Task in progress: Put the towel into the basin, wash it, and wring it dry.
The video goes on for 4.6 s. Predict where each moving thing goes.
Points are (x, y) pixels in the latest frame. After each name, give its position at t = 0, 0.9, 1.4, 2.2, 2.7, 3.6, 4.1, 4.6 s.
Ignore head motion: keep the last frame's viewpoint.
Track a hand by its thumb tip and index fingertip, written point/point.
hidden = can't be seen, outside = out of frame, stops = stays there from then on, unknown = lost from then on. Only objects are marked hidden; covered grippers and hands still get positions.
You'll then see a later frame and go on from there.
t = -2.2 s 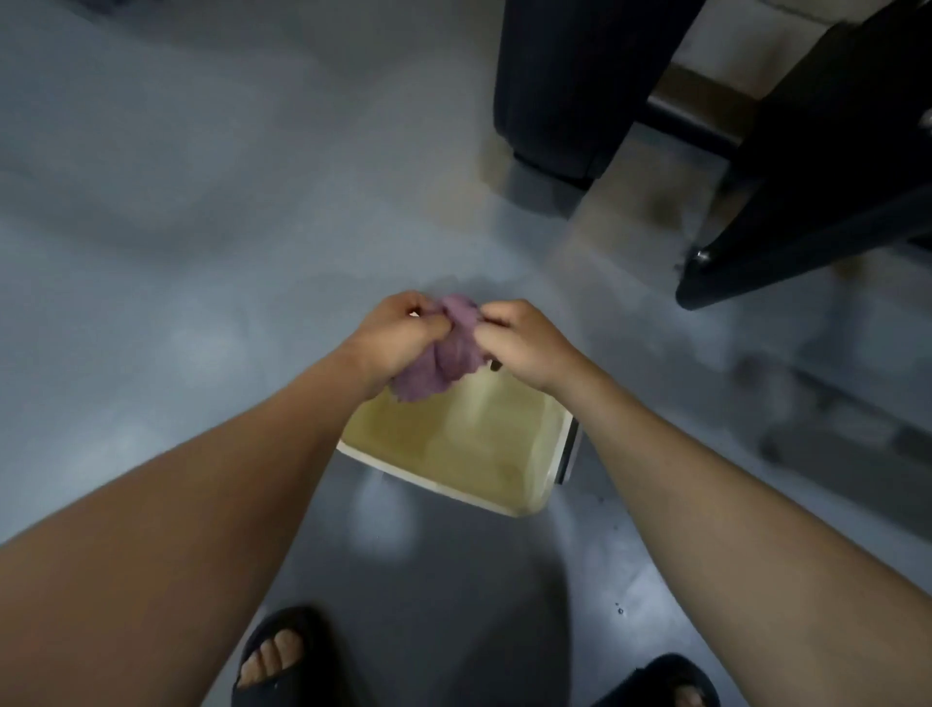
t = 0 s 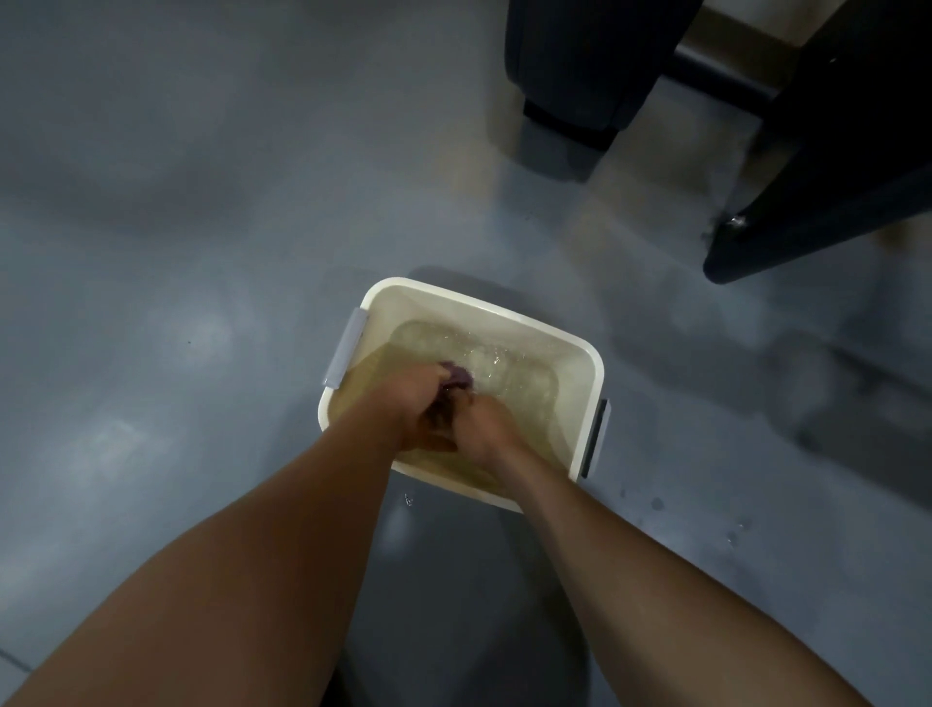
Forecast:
small grey and purple towel: (450, 391) (464, 377) (433, 401) (437, 399) (440, 397) (484, 388) (486, 398) (494, 390)
left hand: (459, 384)/(470, 392) (459, 374)/(467, 371) (449, 375)/(459, 381) (465, 387)/(470, 393) (447, 370)/(460, 385) (479, 404)/(474, 388) (466, 408)/(466, 397) (464, 392)/(473, 361)
right hand: (464, 395)/(449, 408) (446, 393)/(444, 402) (445, 384)/(434, 404) (454, 387)/(448, 391) (452, 375)/(443, 406) (504, 376)/(481, 400) (487, 395)/(475, 404) (501, 392)/(471, 407)

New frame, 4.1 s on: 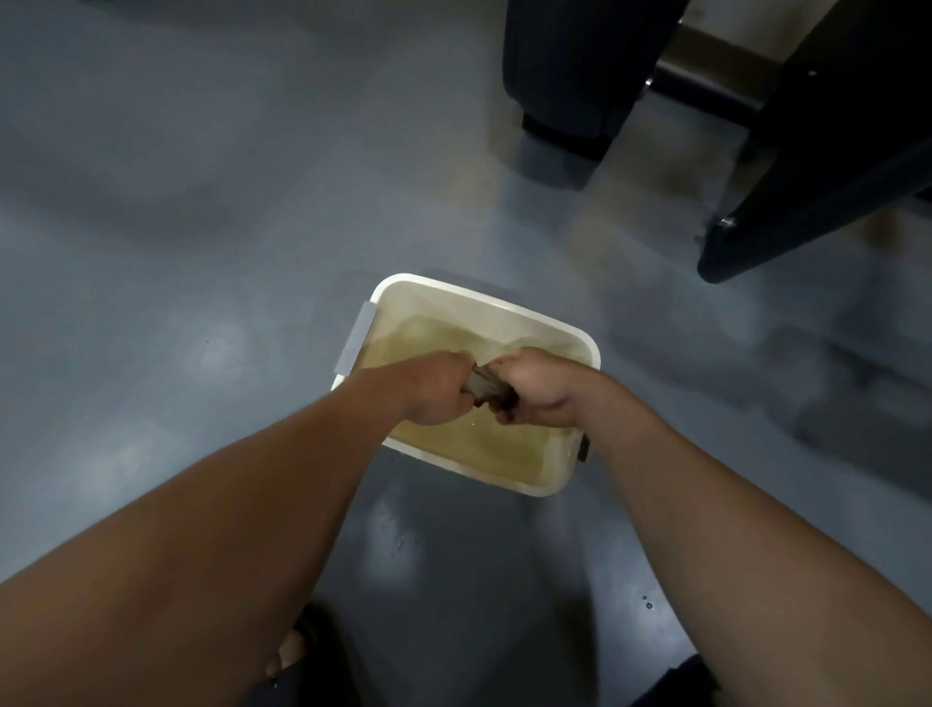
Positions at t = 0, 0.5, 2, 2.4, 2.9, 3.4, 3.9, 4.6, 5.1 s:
small grey and purple towel: (488, 386) (495, 376) hidden hidden (493, 356) (478, 366) (483, 365) (491, 363) (485, 378)
left hand: (469, 395)/(469, 385) (467, 379)/(476, 351) (472, 377)/(482, 353) (447, 384)/(444, 397) (477, 380)/(489, 343) (455, 366)/(454, 374) (479, 420)/(470, 408) (461, 388)/(472, 361) (471, 411)/(465, 404)
right hand: (489, 384)/(478, 391) (502, 376)/(473, 392) (462, 407)/(491, 390) (485, 378)/(489, 392) (505, 386)/(514, 392) (477, 381)/(490, 394) (498, 362)/(509, 361) (474, 407)/(497, 382) (494, 373)/(495, 380)

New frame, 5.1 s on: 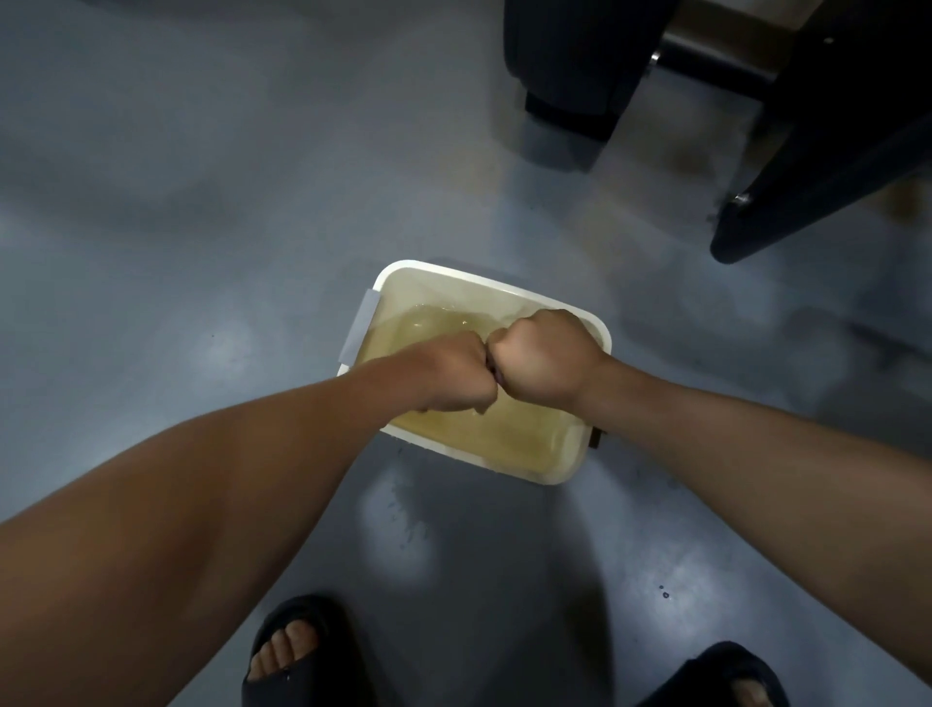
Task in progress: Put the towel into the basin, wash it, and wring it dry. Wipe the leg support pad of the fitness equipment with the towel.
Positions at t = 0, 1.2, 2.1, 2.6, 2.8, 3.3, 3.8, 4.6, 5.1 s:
small grey and purple towel: (492, 364) (477, 388) hidden hidden hidden hidden hidden hidden hidden
left hand: (479, 398)/(472, 391) (455, 347)/(448, 355) unknown
right hand: (502, 359)/(503, 366) (506, 390)/(516, 394) unknown

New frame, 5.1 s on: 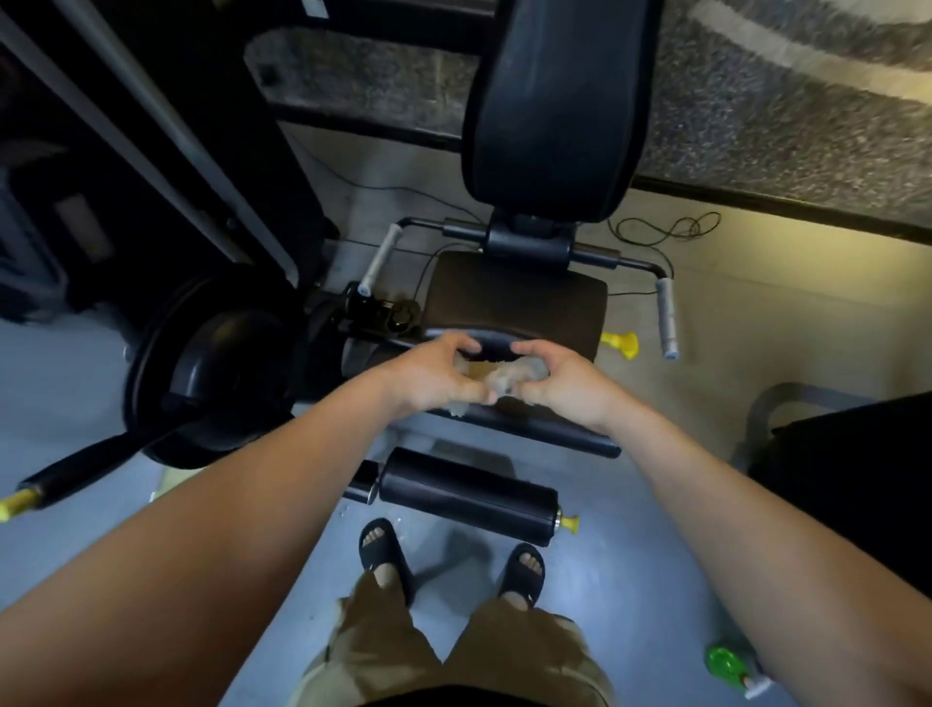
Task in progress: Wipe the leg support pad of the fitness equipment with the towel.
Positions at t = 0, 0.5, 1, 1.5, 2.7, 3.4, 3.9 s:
small grey and purple towel: (498, 379) (385, 388) (372, 375) (371, 358) (385, 341) (385, 336) (406, 340)
left hand: (500, 395)/(483, 353) (359, 375)/(362, 377) (329, 340)/(369, 374) (350, 383)/(363, 371) (372, 376)/(375, 377) (374, 373)/(367, 378) (374, 374)/(363, 376)
right hand: (507, 392)/(507, 351) (395, 379)/(404, 371) (368, 376)/(358, 364) (377, 368)/(373, 346) (398, 357)/(386, 334) (388, 341)/(387, 341) (408, 354)/(402, 340)

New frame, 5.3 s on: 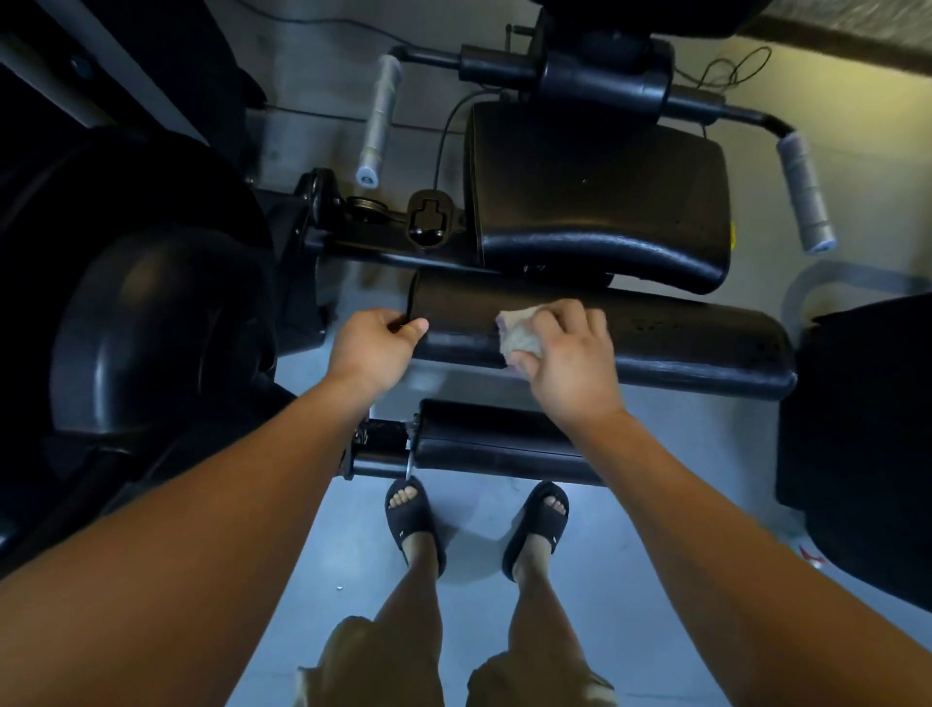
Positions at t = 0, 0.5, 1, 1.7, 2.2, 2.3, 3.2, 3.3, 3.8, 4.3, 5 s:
small grey and purple towel: (520, 332) (481, 306) (457, 277) (450, 261) (583, 278) (566, 274) (562, 331) (531, 337) (562, 343) (678, 351) (633, 308)
left hand: (420, 318)/(418, 331) (360, 322)/(368, 334) (432, 318)/(428, 295) (450, 315)/(428, 299) (503, 322)/(487, 272) (502, 320)/(489, 272) (493, 329)/(498, 277) (492, 332)/(498, 277) (502, 329)/(497, 280) (613, 338)/(580, 303) (613, 346)/(585, 302)
right hand: (526, 358)/(540, 333) (483, 327)/(495, 311) (470, 278)/(466, 264) (460, 263)/(456, 263) (591, 272)/(594, 290) (567, 269)/(564, 287) (572, 354)/(562, 305) (554, 369)/(531, 317) (588, 382)/(577, 327) (694, 391)/(691, 335) (650, 338)/(629, 293)

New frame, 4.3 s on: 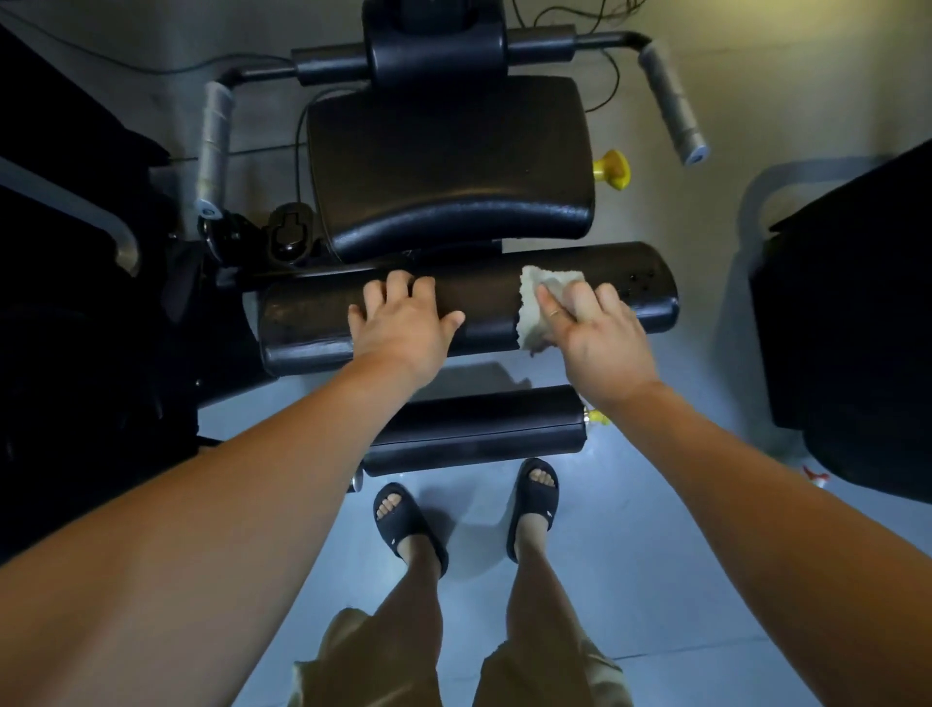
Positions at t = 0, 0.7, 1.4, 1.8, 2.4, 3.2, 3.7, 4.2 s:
small grey and purple towel: (543, 303) (486, 271) (446, 253) (412, 261) (428, 260) (610, 250) (596, 281) (609, 296)
left hand: (458, 308)/(428, 280) (465, 315)/(433, 278) (442, 317)/(368, 271) (440, 316)/(369, 282) (438, 314)/(379, 286) (525, 312)/(506, 271) (522, 318)/(504, 271) (575, 293)/(520, 280)
right hand: (572, 340)/(550, 284) (511, 297)/(480, 257) (450, 256)/(462, 264) (420, 260)/(413, 263) (442, 267)/(429, 255) (626, 247)/(616, 254) (605, 288)/(587, 247) (642, 325)/(620, 289)

